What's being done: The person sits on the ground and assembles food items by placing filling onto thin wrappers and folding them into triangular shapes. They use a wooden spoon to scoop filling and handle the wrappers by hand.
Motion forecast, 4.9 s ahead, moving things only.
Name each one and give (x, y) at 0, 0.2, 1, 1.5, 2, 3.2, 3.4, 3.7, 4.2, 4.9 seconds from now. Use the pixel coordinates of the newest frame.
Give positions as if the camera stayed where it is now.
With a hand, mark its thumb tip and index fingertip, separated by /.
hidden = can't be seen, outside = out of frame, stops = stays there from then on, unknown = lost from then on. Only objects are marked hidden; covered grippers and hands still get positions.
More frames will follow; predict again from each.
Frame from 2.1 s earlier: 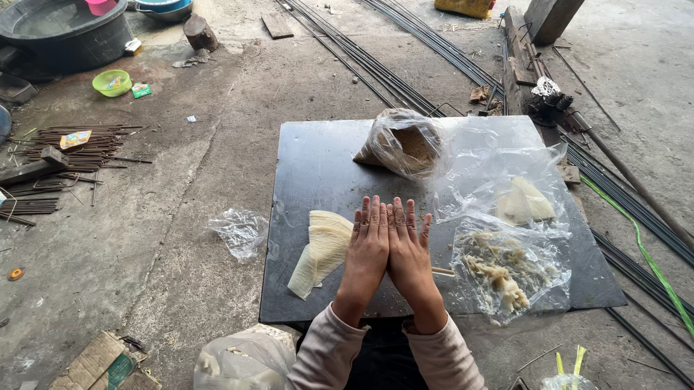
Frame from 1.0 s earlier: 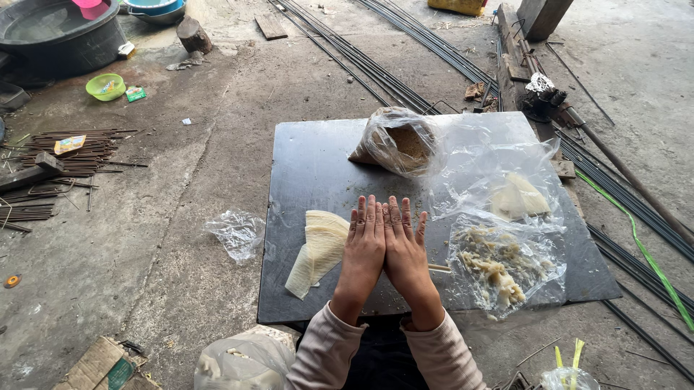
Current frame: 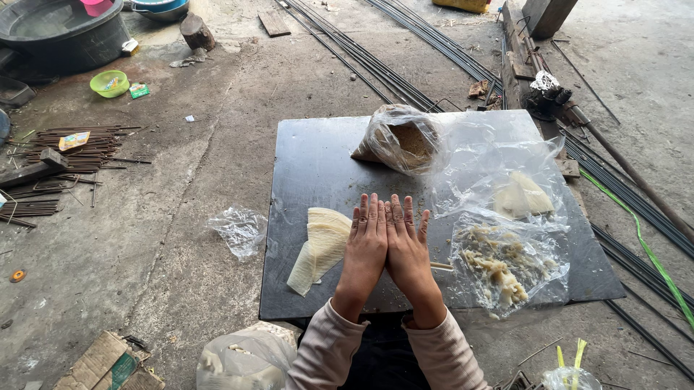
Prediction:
stack of triangular wrappers: (327, 235) (327, 235) (327, 235) (327, 235) (327, 235) (334, 225) (330, 223) (319, 220) (312, 215) (312, 215)
thin triangular wrapper: (301, 272) (301, 272) (297, 253) (317, 279) (322, 276) (375, 211) (368, 219) (363, 225) (364, 217) (364, 217)
left hand: (378, 235)/(381, 201) (373, 235)/(371, 203) (288, 252)/(289, 245) (324, 272)/(320, 258) (332, 308)/(323, 283) (346, 265)/(339, 228) (337, 257)/(333, 229) (319, 254)/(315, 232) (293, 241)/(288, 231) (323, 253)/(322, 241)
right hand: (386, 237)/(386, 203) (387, 229)/(393, 200) (432, 263)/(433, 238) (369, 278)/(359, 258) (430, 266)/(432, 255) (380, 229)/(382, 226) (377, 239)/(375, 236) (377, 246)/(370, 243) (371, 260)/(364, 234) (363, 264)/(360, 239)

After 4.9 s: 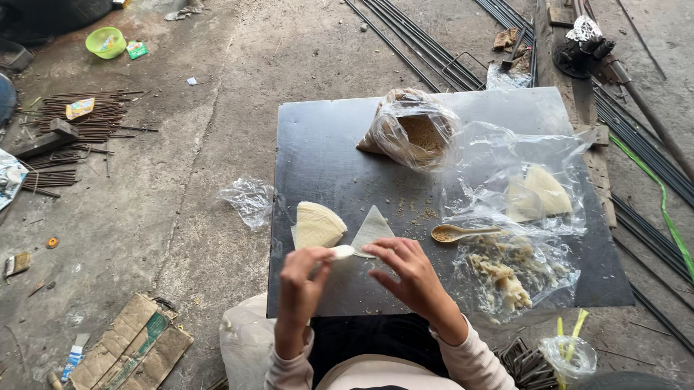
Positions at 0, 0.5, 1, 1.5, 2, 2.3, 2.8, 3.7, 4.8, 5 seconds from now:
thin triangular wrapper: (340, 252) (366, 277) (380, 265) (377, 250) (379, 242) stops
thin triangular wrapper: (338, 253) (364, 284) (328, 278) (318, 269) (363, 290) (374, 256) (379, 266) (385, 265) stops
thin triangular wrapper: hidden (305, 254) (305, 254) (305, 254) (305, 254) (305, 254) (305, 254) (305, 254) (383, 345) (384, 312)
left hand: (330, 260)/(329, 249) (359, 265)/(362, 247) (316, 277)/(314, 248) (340, 280)/(336, 269) (350, 286)/(351, 275) (360, 252)/(358, 244) (361, 294)/(363, 287) (361, 299)/(358, 291) (366, 333)/(366, 325) (364, 313)/(360, 291)
right hand: (371, 275)/(367, 250) (375, 271)/(377, 263) (388, 251)/(380, 238) (390, 271)/(392, 260) (381, 292)/(375, 260) (389, 249)/(392, 242) (397, 294)/(394, 287) (413, 314)/(409, 305) (390, 345)/(394, 313) (394, 314)/(392, 304)

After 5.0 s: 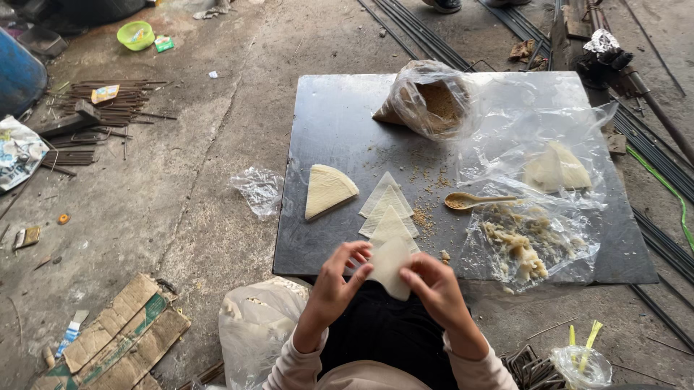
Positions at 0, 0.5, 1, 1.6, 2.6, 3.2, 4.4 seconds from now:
left hand: (371, 266)/(367, 248) (375, 281)/(374, 249) (375, 276)/(373, 269) (408, 265)/(408, 251) (483, 228)/(485, 205) (403, 257)/(374, 209) (381, 242)/(379, 232)
right hand: (400, 274)/(398, 265) (399, 276)/(395, 265) (414, 287)/(407, 272) (557, 291)/(549, 260) (547, 280)/(532, 275) (433, 251)/(399, 235) (448, 226)/(410, 210)

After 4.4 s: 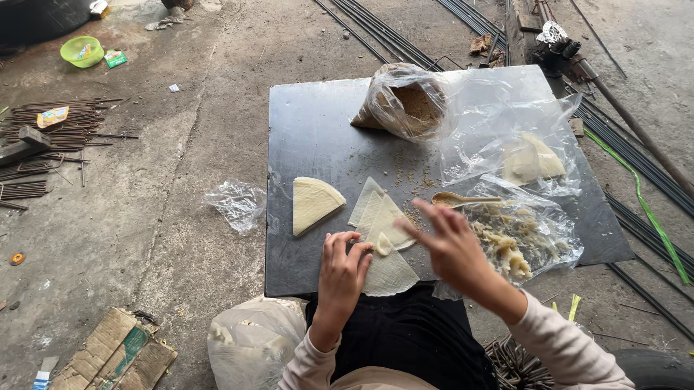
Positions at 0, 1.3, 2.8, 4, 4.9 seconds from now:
left hand: (370, 256)/(367, 245) (358, 262)/(362, 254) (375, 256)/(354, 223) (380, 281)/(355, 240) (384, 288)/(354, 243)
right hand: (436, 233)/(397, 221) (406, 270)/(382, 248) (410, 241)/(369, 212) (407, 245)/(364, 238) (407, 232)/(380, 214)

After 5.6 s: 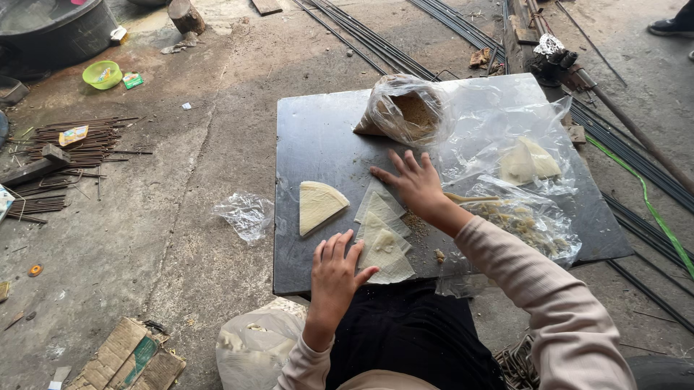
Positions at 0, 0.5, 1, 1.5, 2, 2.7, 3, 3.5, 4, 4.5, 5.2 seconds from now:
wooden spoon: (464, 199) (464, 199) (441, 198) (459, 198) (461, 193) (478, 202) (496, 202) (407, 112) (420, 115) (398, 109) (409, 106)
left hand: (378, 267)/(359, 241) (373, 260)/(356, 238) (372, 263)/(356, 240) (373, 265)/(356, 239) (375, 265)/(356, 239) (369, 283)/(364, 270) (369, 283)/(364, 272) (371, 283)/(365, 275) (371, 285)/(363, 281) (372, 285)/(364, 278) (374, 280)/(368, 272)
right hand: (401, 188)/(371, 167) (397, 187)/(367, 167) (450, 201)/(438, 179) (472, 206)/(472, 194) (473, 208)/(473, 189) (499, 209)/(499, 205) (519, 209)/(517, 206) (420, 108)/(423, 106) (431, 112)/(436, 115) (398, 121)/(403, 94) outside/(674, 180)

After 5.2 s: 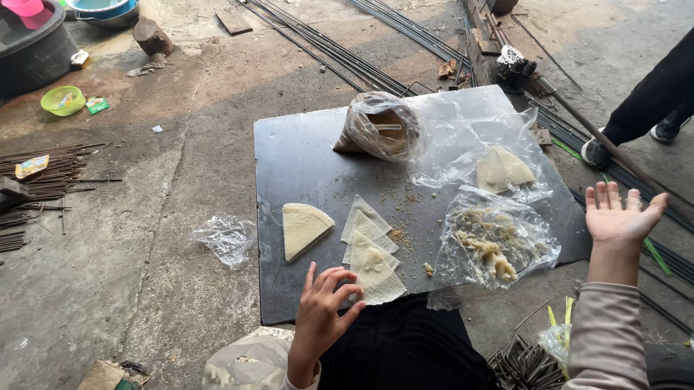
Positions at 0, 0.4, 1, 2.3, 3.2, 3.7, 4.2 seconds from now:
clear plastic bag of wrappers: (494, 163) (494, 163) (494, 163) (472, 164) (461, 139) (478, 152) (490, 159)
left hand: (364, 304)/(357, 296) (362, 303)/(356, 294) (364, 302)/(359, 294) (372, 281)/(363, 270) (430, 130)/(439, 141) (457, 137)/(456, 153) (432, 122)/(438, 139)
right hand: (670, 193)/(637, 185) outside/(680, 182) (691, 184)/(663, 172) (454, 157)/(468, 144) (477, 123)/(470, 106) (474, 151)/(477, 127) (488, 159)/(487, 151)

